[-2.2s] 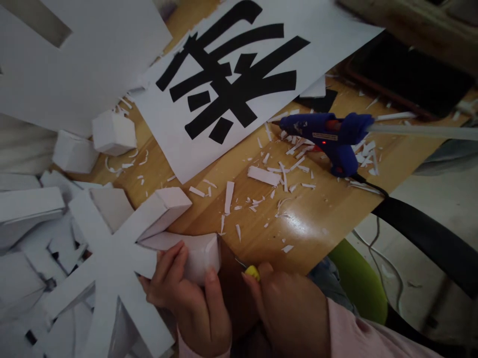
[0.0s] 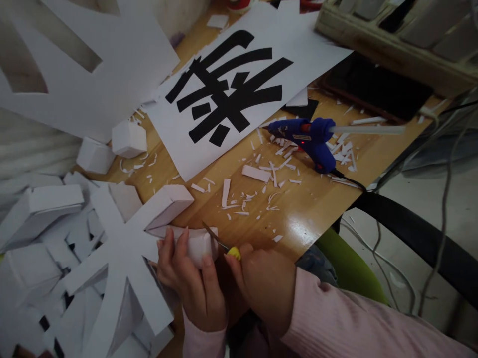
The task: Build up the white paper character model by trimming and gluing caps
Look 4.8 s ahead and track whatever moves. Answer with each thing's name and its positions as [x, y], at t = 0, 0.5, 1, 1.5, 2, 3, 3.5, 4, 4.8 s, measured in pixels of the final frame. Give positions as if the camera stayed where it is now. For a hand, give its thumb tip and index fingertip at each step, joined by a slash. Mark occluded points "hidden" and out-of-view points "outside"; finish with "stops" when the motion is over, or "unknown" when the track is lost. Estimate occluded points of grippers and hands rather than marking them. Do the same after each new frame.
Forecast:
white paper character model: [125, 244] [129, 247] [131, 240] [132, 238] [130, 239] [131, 238] [134, 237] [127, 246] [132, 241]
yellow and black utility knife: [244, 253] [250, 249] [241, 270] [241, 266] [236, 268] [241, 266] [255, 269] [243, 271] [232, 274]
left hand: [203, 256]/[184, 229] [202, 267]/[192, 245] [203, 276]/[190, 258] [203, 276]/[187, 255] [204, 276]/[189, 252] [206, 276]/[193, 253] [205, 276]/[190, 253] [208, 275]/[180, 271] [206, 276]/[188, 261]

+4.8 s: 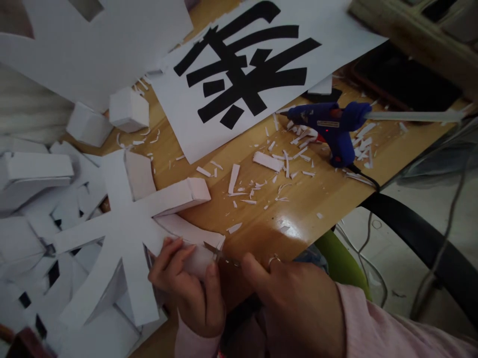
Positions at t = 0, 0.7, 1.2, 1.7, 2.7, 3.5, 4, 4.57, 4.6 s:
white paper character model: [131, 219] [134, 217] [133, 217] [134, 216] [124, 235] [110, 272] [155, 219] stops
yellow and black utility knife: [235, 262] [231, 254] [234, 255] [248, 249] [271, 288] [270, 262] [265, 257] [267, 250] [267, 250]
left hand: [209, 263]/[192, 245] [208, 263]/[196, 244] [209, 263]/[197, 243] [209, 263]/[197, 245] [159, 293]/[122, 280] [168, 303]/[160, 290] [227, 226]/[226, 215] [225, 232]/[221, 223] [225, 232]/[221, 223]
right hand: [255, 278]/[248, 266] [242, 262]/[240, 253] [250, 273]/[246, 261] [257, 253]/[254, 254] [254, 296]/[256, 285] [262, 280]/[275, 265] [256, 269]/[275, 260] [256, 261]/[278, 254] [255, 262]/[278, 253]

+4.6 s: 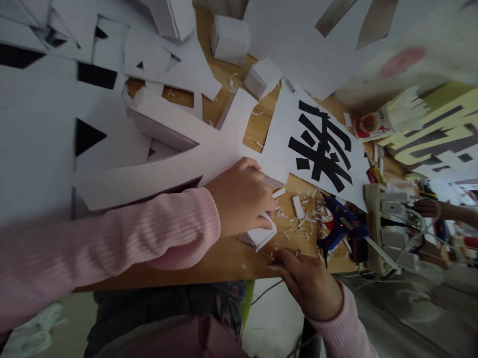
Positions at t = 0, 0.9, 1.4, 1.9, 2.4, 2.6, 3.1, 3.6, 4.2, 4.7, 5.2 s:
white paper character model: [213, 159] [213, 158] [215, 155] [216, 155] [219, 154] stops
yellow and black utility knife: [275, 260] [269, 252] [266, 251] [266, 248] [275, 253] [275, 251] [293, 262] [281, 255] [274, 249] [271, 248] [288, 260]
left hand: [272, 226]/[265, 216] [271, 226]/[263, 219] [275, 226]/[264, 220] [275, 238]/[266, 224] stops
right hand: [271, 262]/[271, 267] [261, 250]/[264, 252] [258, 243]/[265, 248] [259, 243]/[264, 246] [270, 257]/[272, 252] [274, 260]/[278, 256] [289, 263]/[292, 265] [275, 256]/[281, 259] [265, 253]/[273, 249] [264, 250]/[269, 249] [285, 262]/[288, 265]

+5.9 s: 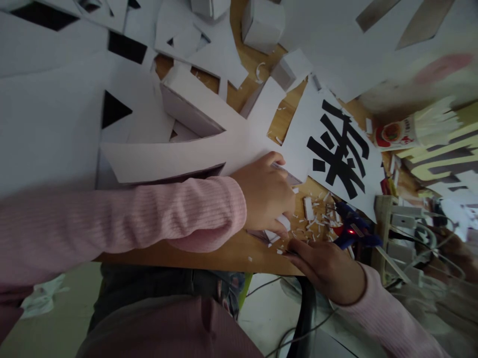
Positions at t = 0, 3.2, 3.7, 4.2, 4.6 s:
yellow and black utility knife: [291, 253] [277, 246] [270, 241] [264, 237] [272, 244]
right hand: [288, 253]/[285, 252] [268, 240]/[279, 248] unknown

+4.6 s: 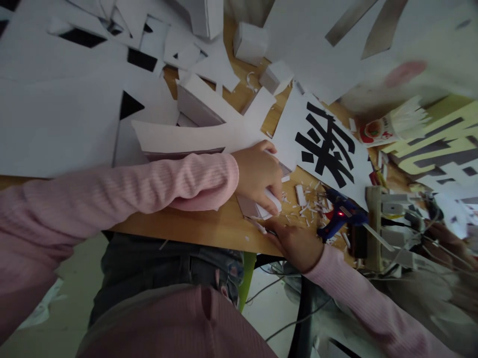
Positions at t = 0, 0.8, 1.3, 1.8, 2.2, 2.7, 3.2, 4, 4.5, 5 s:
white paper character model: [238, 134] [237, 132] [238, 132] [239, 133] [239, 133] [238, 133] [244, 133] [302, 137] hidden hidden
yellow and black utility knife: [269, 229] [271, 228] [261, 221] [261, 225] [254, 224] [262, 224] [270, 234] [361, 270] hidden outside
left hand: [277, 211]/[275, 202] [278, 210]/[274, 203] [279, 210]/[274, 202] [280, 210]/[273, 202] [279, 211]/[271, 202] [279, 212]/[272, 202] [275, 211]/[273, 202] [285, 178]/[321, 166] unknown
right hand: [264, 231]/[262, 228] [263, 225]/[271, 228] [251, 221]/[260, 222] [255, 227]/[254, 222] [245, 223]/[253, 223] [252, 222]/[260, 222] [262, 234]/[266, 231] [347, 267]/[337, 258] unknown

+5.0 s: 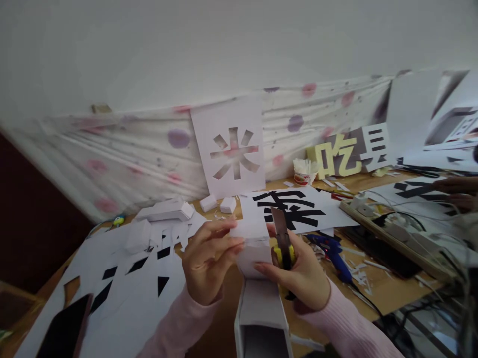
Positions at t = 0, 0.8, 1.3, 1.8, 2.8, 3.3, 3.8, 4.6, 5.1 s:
white paper character model: [256, 283] [257, 257] [241, 250] [246, 259] [246, 259] [230, 257] [227, 252] [224, 246] [222, 250]
yellow and black utility knife: [285, 251] [283, 235] [270, 233] [263, 238] [272, 239] [300, 227] [269, 236] [262, 246] [265, 248]
left hand: [240, 243]/[246, 241] [268, 255]/[254, 215] [246, 237]/[230, 230] [249, 247]/[231, 234] [256, 240]/[237, 237] [233, 228]/[218, 218] unknown
right hand: [255, 262]/[259, 229] [254, 246]/[260, 215] [270, 240]/[267, 227] [254, 248]/[264, 234] [259, 246]/[273, 239] [288, 224]/[300, 227] [255, 240]/[271, 235] [258, 252]/[267, 243] [262, 250]/[268, 243]

